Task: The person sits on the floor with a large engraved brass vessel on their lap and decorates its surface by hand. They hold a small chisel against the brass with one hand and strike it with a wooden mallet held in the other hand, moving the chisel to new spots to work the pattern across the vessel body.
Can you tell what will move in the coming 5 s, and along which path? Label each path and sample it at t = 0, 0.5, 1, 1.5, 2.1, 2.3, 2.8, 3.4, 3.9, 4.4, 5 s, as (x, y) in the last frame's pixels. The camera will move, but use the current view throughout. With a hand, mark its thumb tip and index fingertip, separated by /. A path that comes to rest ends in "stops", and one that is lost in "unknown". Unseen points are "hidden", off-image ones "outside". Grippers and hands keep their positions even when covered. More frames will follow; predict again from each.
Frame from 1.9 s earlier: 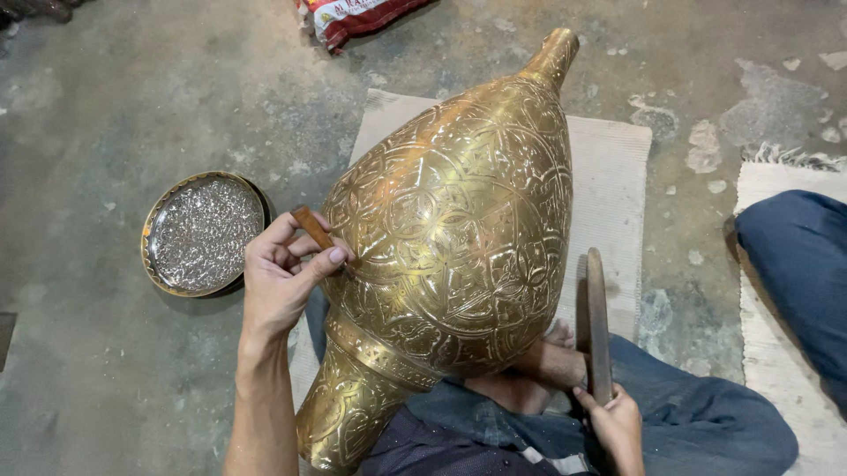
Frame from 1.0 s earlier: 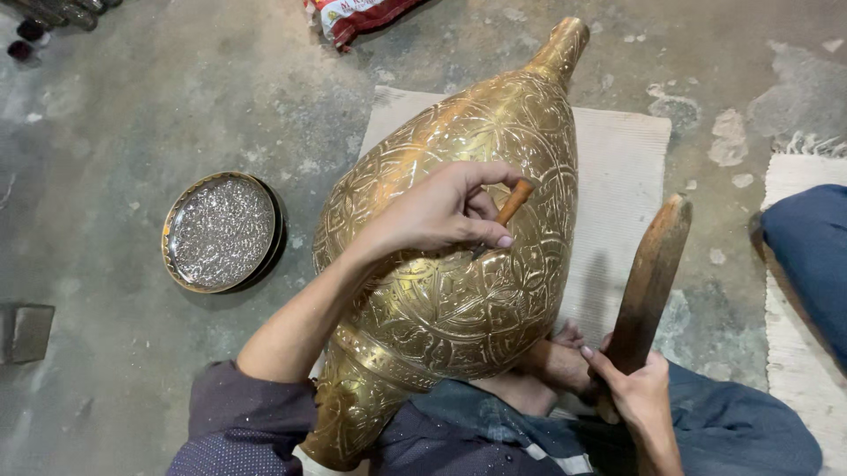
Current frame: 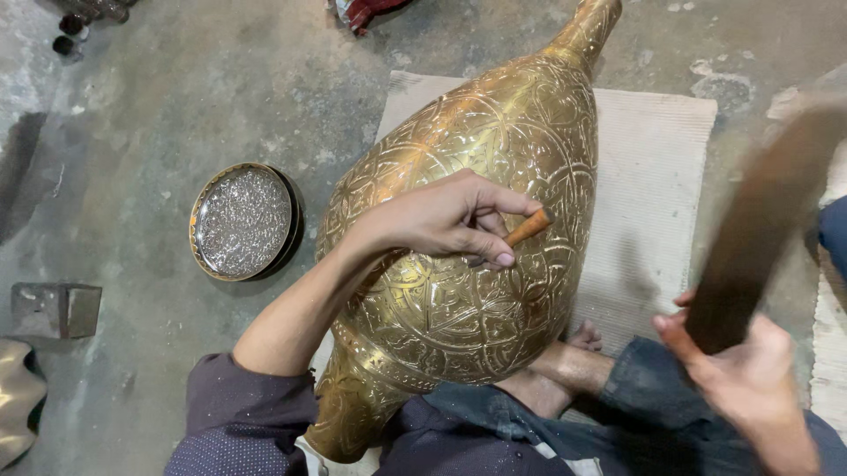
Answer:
small chisel with orange handle: (516, 234) (520, 234) (523, 234) (532, 236) (541, 239) (543, 240) (543, 243) stops
flat wooden mallet stick: (754, 238) (763, 220) (671, 230) (631, 226) (649, 223) (691, 227) (799, 253) (797, 252) (716, 225) (646, 234) (646, 235)
left hand: (514, 261)/(553, 219) (518, 263)/(557, 218) (518, 265)/(557, 222) (527, 267)/(569, 221) (535, 265)/(579, 220) (536, 265)/(577, 219) (533, 270)/(578, 226) (540, 272)/(586, 221) (540, 273)/(586, 228) (538, 273)/(586, 227) (537, 276)/(579, 229)
right hand: (665, 319)/(681, 306) (670, 297)/(690, 278) (653, 297)/(661, 268) (654, 308)/(658, 277) (666, 306)/(672, 275) (658, 301)/(671, 268) (691, 291)/(737, 261) (689, 295)/(733, 260) (677, 304)/(693, 266) (685, 324)/(693, 282) (689, 331)/(693, 284)

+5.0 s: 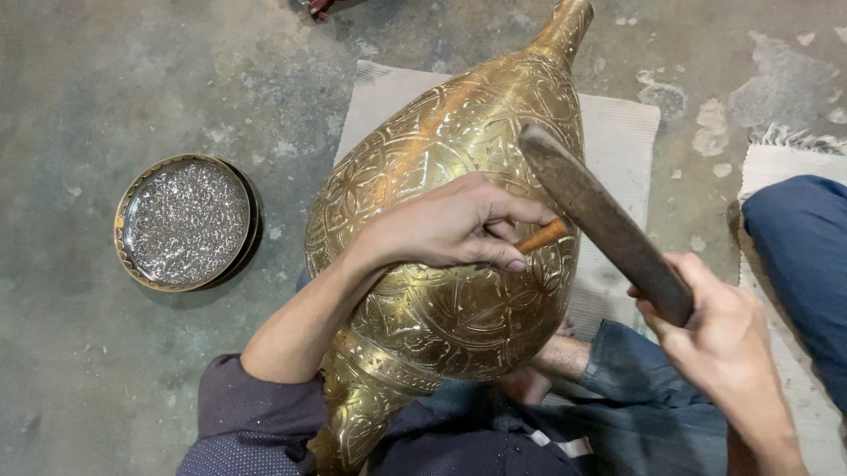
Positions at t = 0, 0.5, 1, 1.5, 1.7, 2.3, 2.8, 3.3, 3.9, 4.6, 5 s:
small chisel with orange handle: (531, 242) (537, 245) (538, 252) (542, 261) (543, 264) (537, 275) (530, 283) (521, 286) (426, 193) (479, 212) (496, 217)
flat wooden mallet stick: (609, 227) (761, 260) (660, 239) (622, 254) (743, 311) (733, 327) (719, 293) (608, 288) (583, 283) (579, 254) (662, 184)
left hand: (525, 268)/(561, 222) (528, 273)/(568, 226) (525, 273)/(565, 243) (526, 282)/(573, 255) (526, 284)/(580, 253) (518, 297)/(571, 271) (511, 307)/(570, 279) (498, 308)/(541, 291) (438, 211)/(438, 174) (489, 238)/(494, 181) (502, 243)/(516, 196)
right hand: (649, 313)/(651, 270) (669, 282)/(708, 251) (639, 313)/(654, 278) (634, 333)/(653, 302) (646, 318)/(688, 300) (636, 325)/(676, 313) (623, 327)/(650, 315) (598, 329)/(626, 313) (598, 336)/(616, 309) (633, 314)/(632, 267) (665, 268)/(680, 224)

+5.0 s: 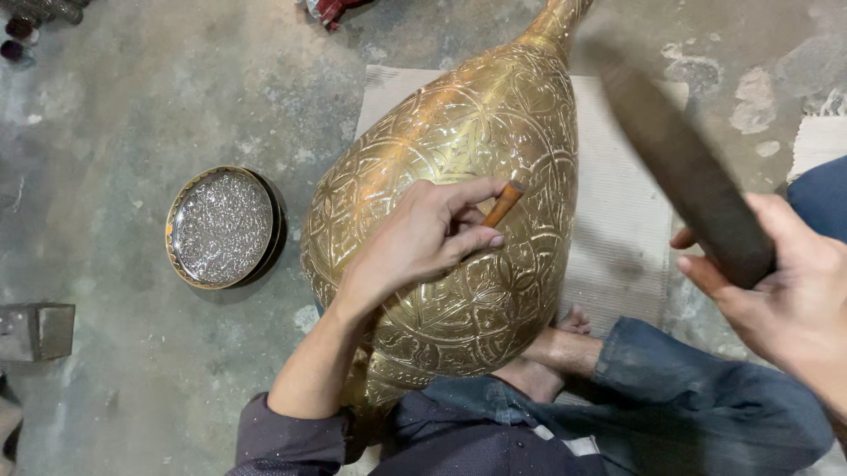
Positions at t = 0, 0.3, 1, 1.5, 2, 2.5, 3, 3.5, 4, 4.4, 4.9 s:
small chisel with orange handle: (496, 213) (495, 211) (504, 218) (504, 218) (506, 220) (509, 228) (508, 230) (504, 235) (501, 245) (498, 246) (496, 256)
flat wooden mallet stick: (682, 169) (698, 120) (663, 132) (721, 102) (599, 157) (569, 189) (756, 127) (582, 167) (549, 201) (570, 184) (555, 216)
left hand: (502, 239)/(516, 191) (502, 237)/(507, 187) (506, 242)/(511, 189) (509, 243)/(511, 194) (515, 246)/(508, 214) (517, 247)/(517, 204) (512, 255)/(515, 206) (507, 259)/(508, 217) (504, 258)/(506, 229) (503, 266)/(505, 224) (501, 273)/(508, 232)
right hand: (688, 261)/(703, 212) (661, 235)/(682, 182) (709, 236)/(708, 191) (672, 205)/(698, 140) (679, 229)/(660, 172) (687, 236)/(659, 182) (672, 202)/(705, 140) (662, 245)/(657, 189) (673, 260)/(642, 211) (656, 244)/(649, 203) (675, 277)/(650, 218)

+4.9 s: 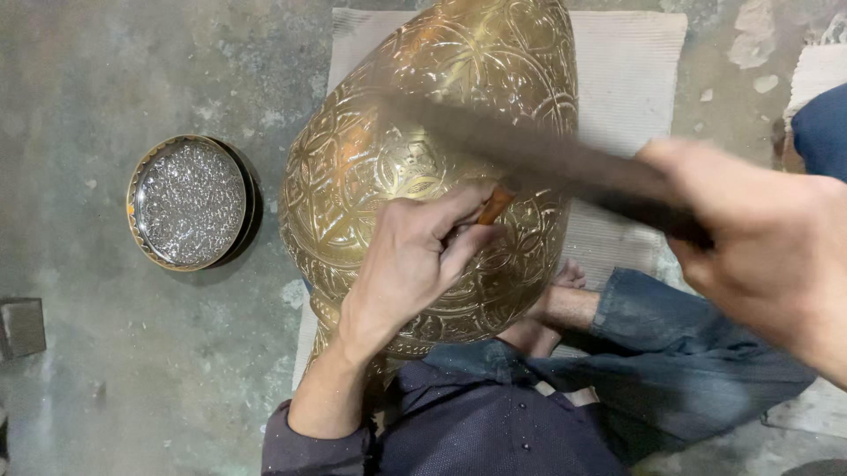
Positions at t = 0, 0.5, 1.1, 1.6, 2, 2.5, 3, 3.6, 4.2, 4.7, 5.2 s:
small chisel with orange handle: (491, 212) (489, 216) (476, 224) (473, 220) (468, 226) (464, 229) (456, 239) (315, 219) (437, 151) (502, 168) (495, 191)
flat wooden mallet stick: (549, 165) (760, 102) (567, 134) (536, 175) (528, 172) (517, 186) (431, 167) (660, 161) (641, 276) (566, 265) (650, 262)
left hand: (497, 229)/(503, 184) (488, 233)/(498, 193) (482, 234)/(486, 209) (482, 231)/(477, 216) (479, 233)/(475, 220) (477, 237)/(468, 217) (473, 244)/(462, 242) (341, 216)/(319, 208) (452, 178)/(449, 152) (499, 198)/(529, 147) (494, 220)/(528, 181)
right hand: (675, 221)/(650, 159) (673, 187)/(672, 171) (686, 189)/(681, 159) (724, 182)/(674, 145) (688, 209)/(670, 148) (663, 201)/(631, 132) (664, 214)/(635, 170) (684, 258)/(701, 218) (595, 312)/(609, 299) (553, 312)/(571, 291) (572, 305)/(589, 297)

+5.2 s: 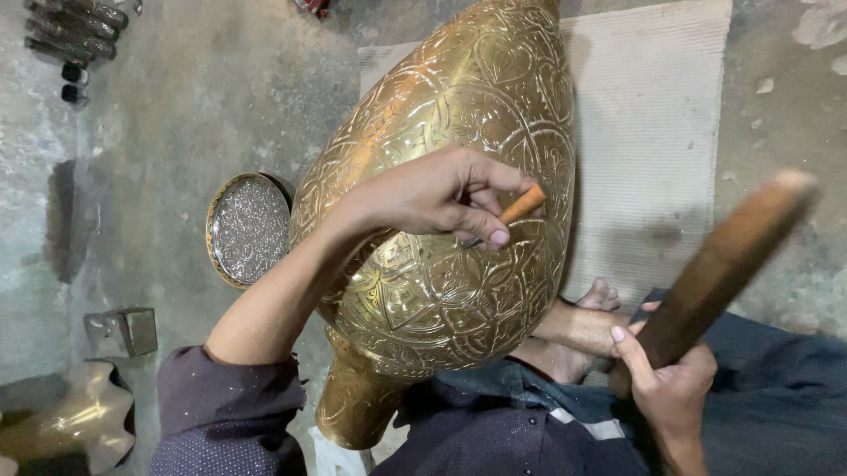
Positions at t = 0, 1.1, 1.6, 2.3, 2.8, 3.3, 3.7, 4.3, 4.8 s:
small chisel with orange handle: (510, 213) (504, 224) (501, 225) stops
flat wooden mallet stick: (715, 280) (709, 242) (763, 260) (635, 245) (730, 193) (780, 202) (629, 241) (632, 239) (756, 182)
left hand: (508, 243)/(547, 200) (499, 255)/(536, 221) (499, 253)/(538, 210) (493, 250)/(528, 209) (494, 249)/(519, 220) (496, 249)/(519, 214) (490, 250)/(513, 216) (493, 252)/(520, 215) (496, 253)/(523, 213)
right hand: (620, 327)/(641, 318) (647, 320)/(661, 300) (667, 306)/(690, 283) (670, 309)/(680, 269) (677, 294)/(691, 264) (682, 285)/(693, 256) (678, 300)/(688, 265) (680, 304)/(683, 260) (692, 293)/(708, 261)

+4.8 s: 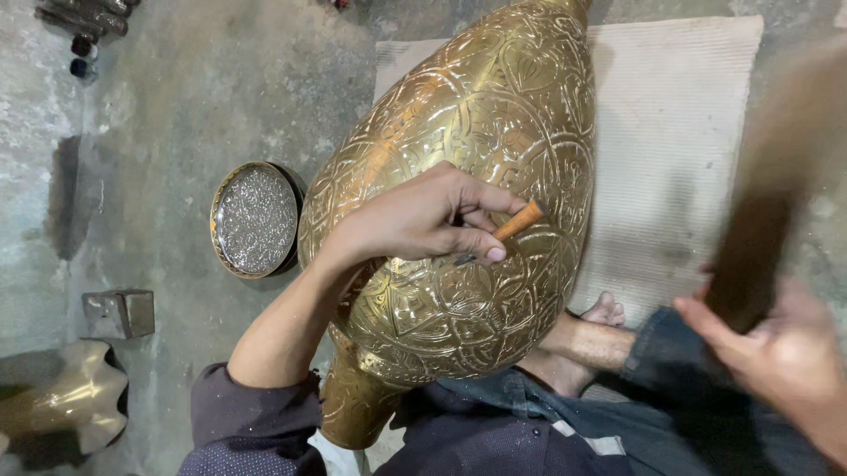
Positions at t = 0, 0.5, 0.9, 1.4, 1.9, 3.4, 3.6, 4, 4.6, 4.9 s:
small chisel with orange handle: (507, 229) (510, 229) (508, 233) (510, 232) (510, 233) (511, 235) (510, 234) (497, 246) (304, 201) (323, 200)
flat wooden mallet stick: (768, 205) (803, 249) (694, 254) (796, 270) (746, 243) (806, 265) (744, 251) (646, 282) (648, 330) (636, 353)
large engraved brass vessel: (451, 198) (451, 198) (451, 198) (451, 198) (451, 198) (451, 198) (451, 198) (451, 198) (464, 204) (470, 205)
left hand: (504, 261)/(534, 222) (509, 259)/(537, 218) (508, 264)/(539, 224) (508, 262)/(540, 220) (508, 267)/(540, 223) (507, 266)/(539, 223) (509, 266)/(542, 225) (491, 264)/(509, 238) (321, 205)/(309, 193) (338, 207)/(328, 192)
right hand: (694, 311)/(712, 280) (705, 310)/(718, 285) (696, 322)/(710, 295) (699, 313)/(719, 285) (711, 310)/(731, 278) (704, 330)/(720, 298) (705, 324)/(726, 296) (710, 341)/(726, 308) (615, 359)/(657, 329) (602, 350)/(643, 320)

